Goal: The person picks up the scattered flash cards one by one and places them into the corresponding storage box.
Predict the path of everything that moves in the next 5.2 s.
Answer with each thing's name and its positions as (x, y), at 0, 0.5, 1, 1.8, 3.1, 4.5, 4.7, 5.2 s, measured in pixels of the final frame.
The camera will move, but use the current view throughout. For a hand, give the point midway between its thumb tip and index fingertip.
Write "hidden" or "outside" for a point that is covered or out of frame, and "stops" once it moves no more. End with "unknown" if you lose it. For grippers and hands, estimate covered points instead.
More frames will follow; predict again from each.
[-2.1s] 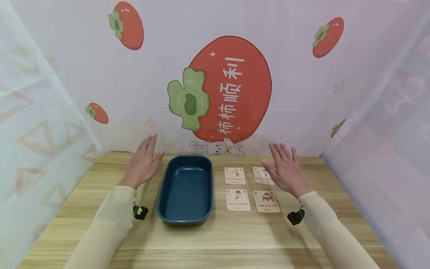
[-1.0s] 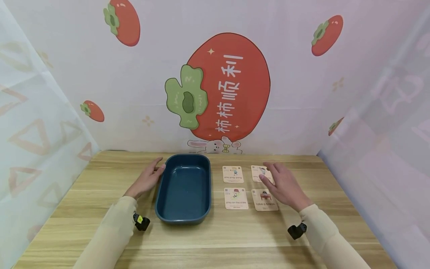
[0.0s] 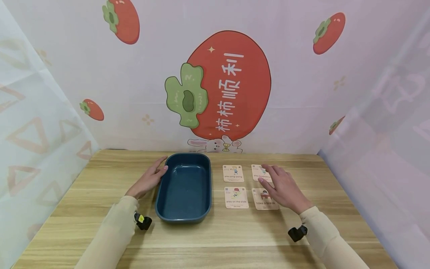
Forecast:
flash card with child at a desk: (265, 199) (265, 199) (265, 199) (265, 199) (265, 198) (268, 193) (268, 192) (269, 189)
right hand: (262, 173) (263, 176) (267, 181) (269, 197) (270, 199) (280, 192) stops

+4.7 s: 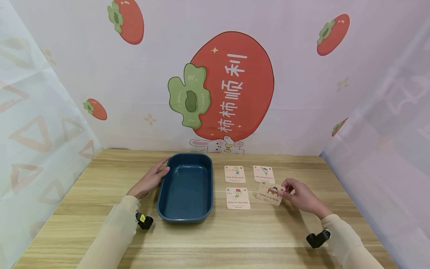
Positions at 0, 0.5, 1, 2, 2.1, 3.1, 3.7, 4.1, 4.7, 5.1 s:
flash card with child at a desk: (270, 194) (270, 191) (265, 183) (239, 173) (236, 172) (208, 175) (201, 182) (200, 185) (191, 196) (191, 196)
right hand: (281, 194) (281, 191) (275, 186) (250, 176) (247, 175) (218, 175) (211, 180) (209, 183) stops

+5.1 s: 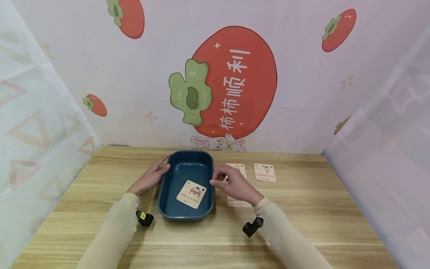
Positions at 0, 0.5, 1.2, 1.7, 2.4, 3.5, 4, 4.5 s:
right hand: (212, 183) (221, 183) (235, 185) (243, 185) (248, 188) (244, 197) stops

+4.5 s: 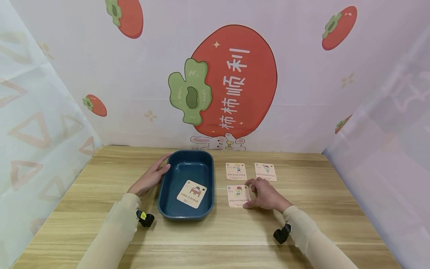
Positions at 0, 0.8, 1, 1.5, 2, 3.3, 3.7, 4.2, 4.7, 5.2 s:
flash card with red-haired child in green: (239, 196) (241, 194) (241, 194) (242, 191) (241, 190) (235, 177) (228, 173) (220, 171) (211, 173) (204, 177)
right hand: (245, 197) (250, 193) (250, 192) (252, 190) (250, 189) (244, 177) (239, 173) (230, 171) (221, 172) (213, 175)

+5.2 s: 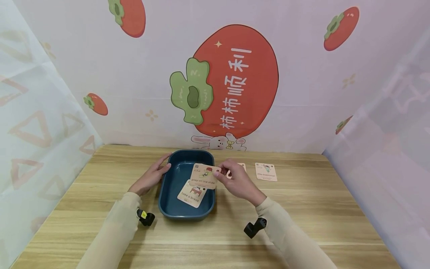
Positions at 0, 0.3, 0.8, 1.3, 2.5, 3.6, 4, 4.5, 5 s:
flash card with red-haired child in green: (205, 176) (203, 179) (202, 182) (203, 184) (199, 193) (189, 199) stops
right hand: (214, 175) (212, 177) (211, 181) (210, 184) (210, 186) (225, 184) (235, 183) (248, 179) (257, 175)

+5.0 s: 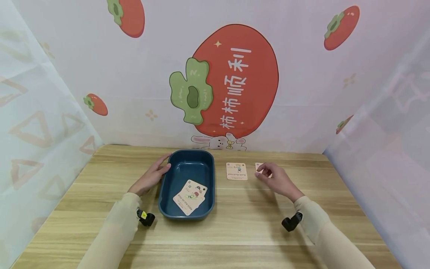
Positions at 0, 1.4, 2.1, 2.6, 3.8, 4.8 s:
right hand: (258, 175) (270, 173) (271, 173) (275, 174) (279, 174) (276, 167)

